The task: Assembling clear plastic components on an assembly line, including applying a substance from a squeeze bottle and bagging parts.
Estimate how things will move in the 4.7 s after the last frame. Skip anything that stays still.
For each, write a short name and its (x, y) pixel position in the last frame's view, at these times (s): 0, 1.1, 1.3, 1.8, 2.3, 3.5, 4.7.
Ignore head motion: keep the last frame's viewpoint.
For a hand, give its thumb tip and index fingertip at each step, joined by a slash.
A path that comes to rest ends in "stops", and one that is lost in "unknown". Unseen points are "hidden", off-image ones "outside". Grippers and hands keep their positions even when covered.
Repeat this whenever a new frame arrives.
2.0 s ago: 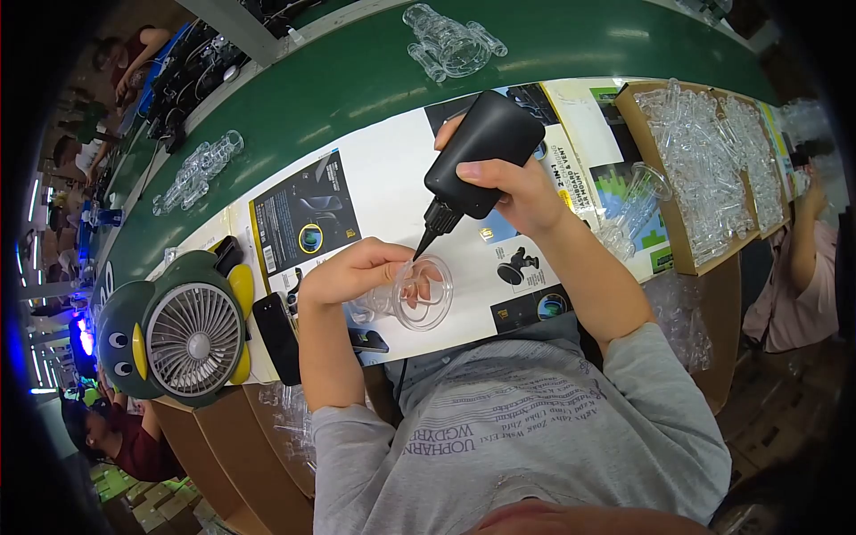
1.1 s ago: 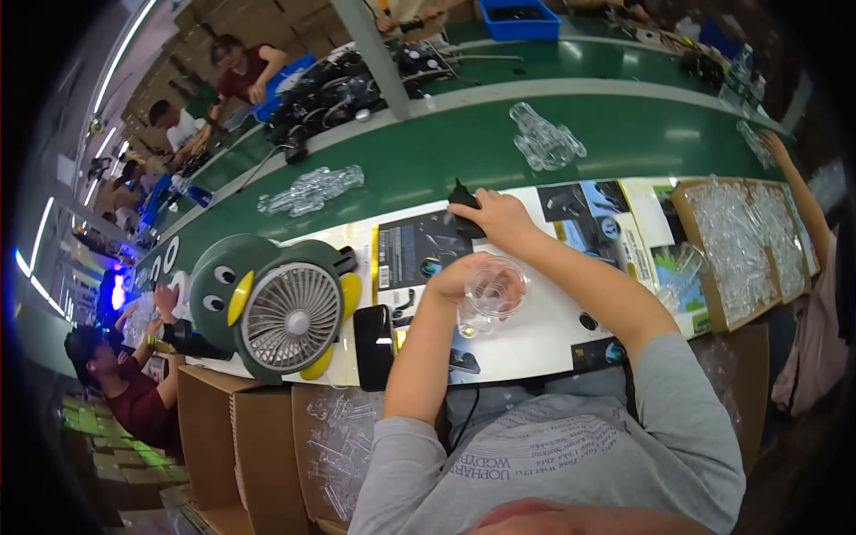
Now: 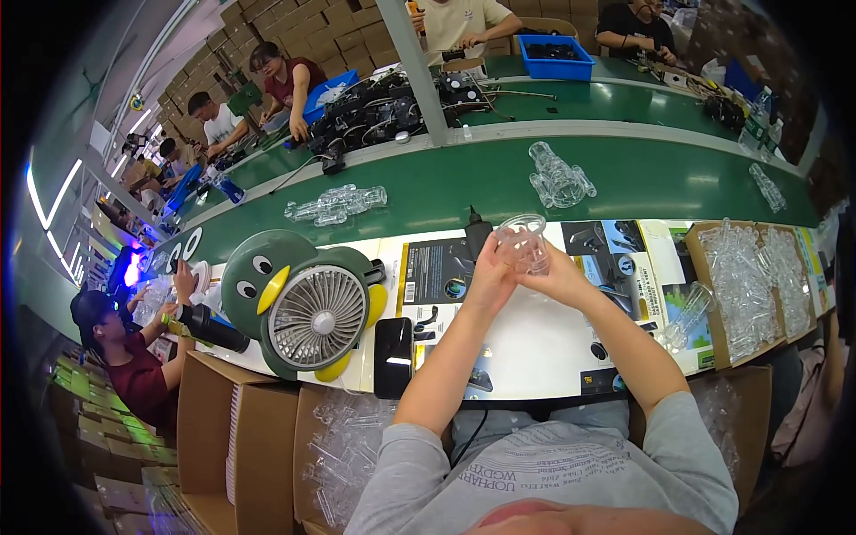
clear plastic legs piece with round rim: (522, 245) (579, 181) (597, 205) (573, 260) (530, 313) (527, 301) (526, 309)
clear plastic figure body with arms: (559, 178) (543, 174) (543, 187) (503, 246) (483, 251) (443, 276) (446, 278)
left hand: (513, 246)/(514, 228) (530, 252)/(541, 256) (520, 248)/(525, 235) (496, 241)/(494, 226) (448, 228)/(469, 217) (379, 241)/(409, 221) (386, 246)/(414, 220)
right hand: (517, 279)/(519, 236) (569, 170)/(560, 170) (589, 207)/(575, 191) (555, 289)/(541, 249) (548, 307)/(527, 283) (533, 332)/(529, 285) (531, 339)/(523, 291)

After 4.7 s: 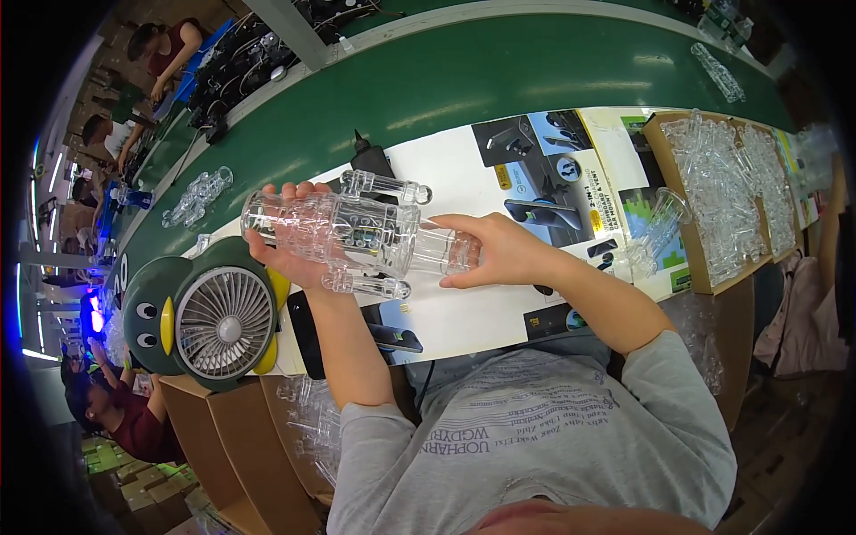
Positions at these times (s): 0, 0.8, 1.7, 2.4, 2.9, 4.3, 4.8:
clear plastic legs piece with round rim: (439, 250) (438, 299) (430, 278) hidden hidden hidden hidden
clear plastic figure body with arms: (337, 233) (372, 360) (326, 309) (367, 317) (455, 160) (486, 174) (444, 62)
left hand: (245, 235)/(267, 190) (359, 457)/(291, 398) (285, 418)/(224, 308) (382, 415)/(261, 327) (526, 158)/(439, 40) (530, 272)/(457, 86) (151, 206)/(143, 152)
right hand: (452, 287)/(432, 226) (452, 327)/(428, 289) (446, 308)/(420, 263) (447, 315)/(426, 262) (460, 253)/(451, 203) (483, 251)/(473, 200) (491, 152)/(496, 105)

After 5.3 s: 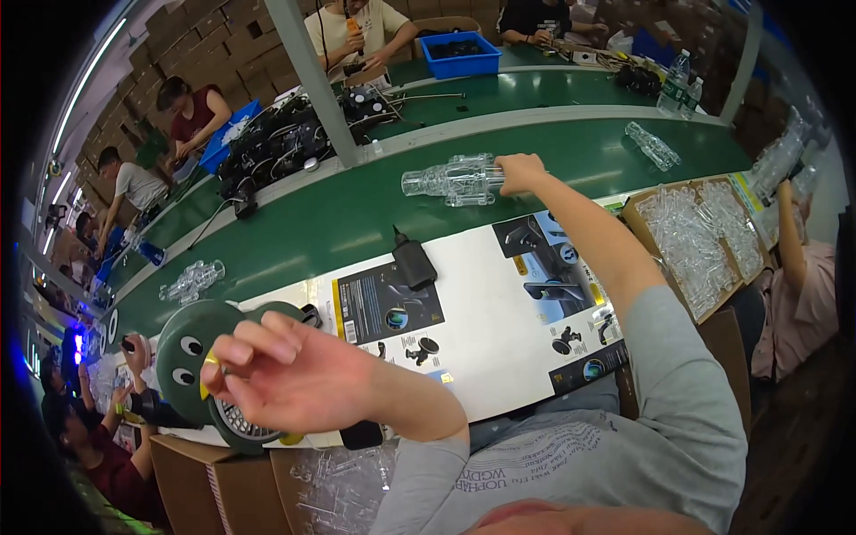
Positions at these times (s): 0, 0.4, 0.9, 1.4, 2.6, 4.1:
black squeeze bottle: (413, 262) (413, 262) (413, 262) (413, 262) (411, 259) (580, 253)
clear plastic legs piece with round rim: (645, 285) (645, 285) (645, 285) (609, 282) (516, 303) (477, 279)
left hand: (225, 385)/(211, 369) (220, 380)/(211, 365) (353, 227)/(354, 197) (562, 233)/(566, 230) (502, 257)/(525, 267) (506, 291)/(462, 264)
right hand: (507, 192)/(499, 169) (510, 182)/(496, 157) (629, 248)/(610, 230) (619, 276)/(601, 266) (414, 265)/(406, 264) (575, 259)/(567, 227)

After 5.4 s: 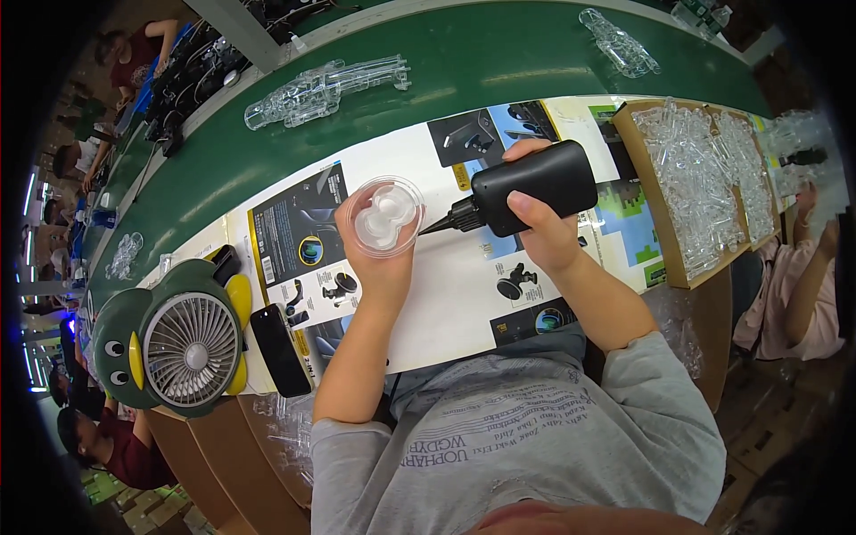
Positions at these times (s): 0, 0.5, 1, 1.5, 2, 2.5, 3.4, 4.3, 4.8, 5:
black squeeze bottle: (527, 190) (532, 184) (535, 182) (539, 180) (540, 179) (531, 175) (534, 175) (536, 175) stops
right hand: (512, 201)/(513, 152) (518, 194)/(517, 145) (521, 191)/(520, 141) (526, 187)/(527, 135) (523, 187)/(524, 143) (519, 185)/(508, 141) (519, 183)/(510, 140) (520, 184)/(511, 141) (518, 182)/(513, 139) (523, 179)/(518, 136)

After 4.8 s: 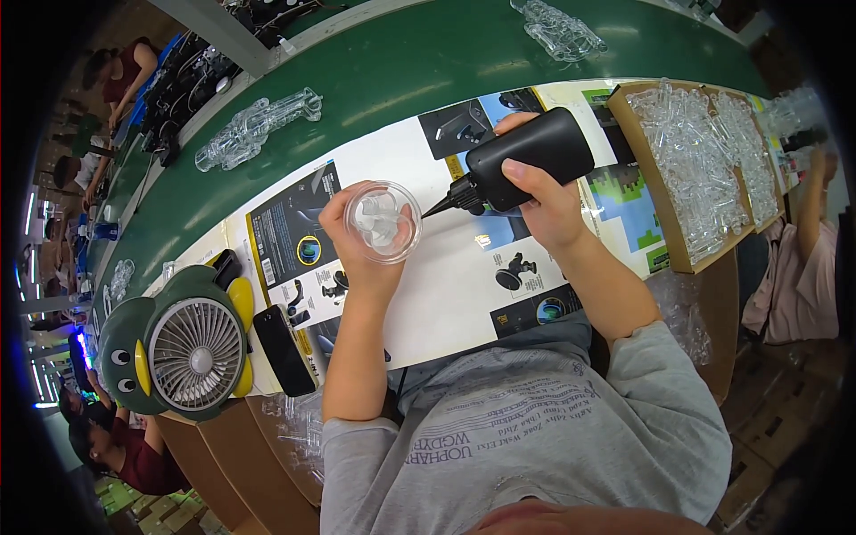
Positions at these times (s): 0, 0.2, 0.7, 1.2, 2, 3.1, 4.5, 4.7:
black squeeze bottle: (524, 160) (528, 160) (533, 156) (543, 151) (545, 149) (550, 147) (431, 163) (431, 163)
clear plastic legs piece with round rim: (383, 221) (385, 216) (384, 213) (383, 201) (384, 197) (391, 206) (393, 184) (506, 191)
left hand: (410, 211)/(359, 186) (408, 212)/(367, 182) (408, 210)/(371, 180) (402, 212)/(353, 182) (374, 207)/(353, 170) (374, 212)/(369, 176) (390, 206)/(359, 171) (462, 240)/(438, 191)
right hand: (508, 170)/(501, 127) (513, 168)/(506, 124) (516, 164)/(509, 121) (521, 158)/(520, 115) (523, 157)/(517, 112) (529, 149)/(525, 106) (439, 215)/(430, 139) (460, 203)/(451, 160)

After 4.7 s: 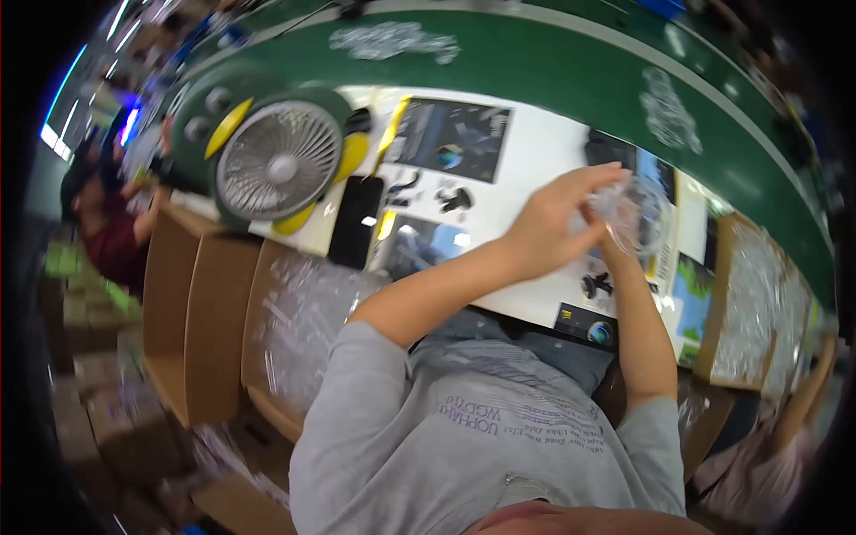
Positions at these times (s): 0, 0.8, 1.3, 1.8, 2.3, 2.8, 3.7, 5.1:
clear plastic legs piece with round rim: (629, 217) (632, 191) (663, 134) (667, 107) (605, 148) (529, 197) (540, 185) (540, 193)
clear plastic figure body with arms: (669, 112) (669, 112) (669, 112) (642, 87) (592, 80) (521, 109) (455, 113) (469, 122)
left hand: (595, 223)/(609, 176) (373, 247)/(372, 235) (518, 135)/(524, 126) (534, 134)/(539, 128) (512, 113)/(528, 109) (459, 94)/(492, 91) (375, 86)/(414, 65) (389, 90)/(429, 66)
right hand: (580, 209)/(590, 176) (588, 184)/(596, 172) (653, 129)/(648, 122) (662, 98)/(656, 99) (578, 169)/(589, 141) (552, 207)/(542, 167) (537, 218)/(556, 167) (535, 222)/(550, 169)

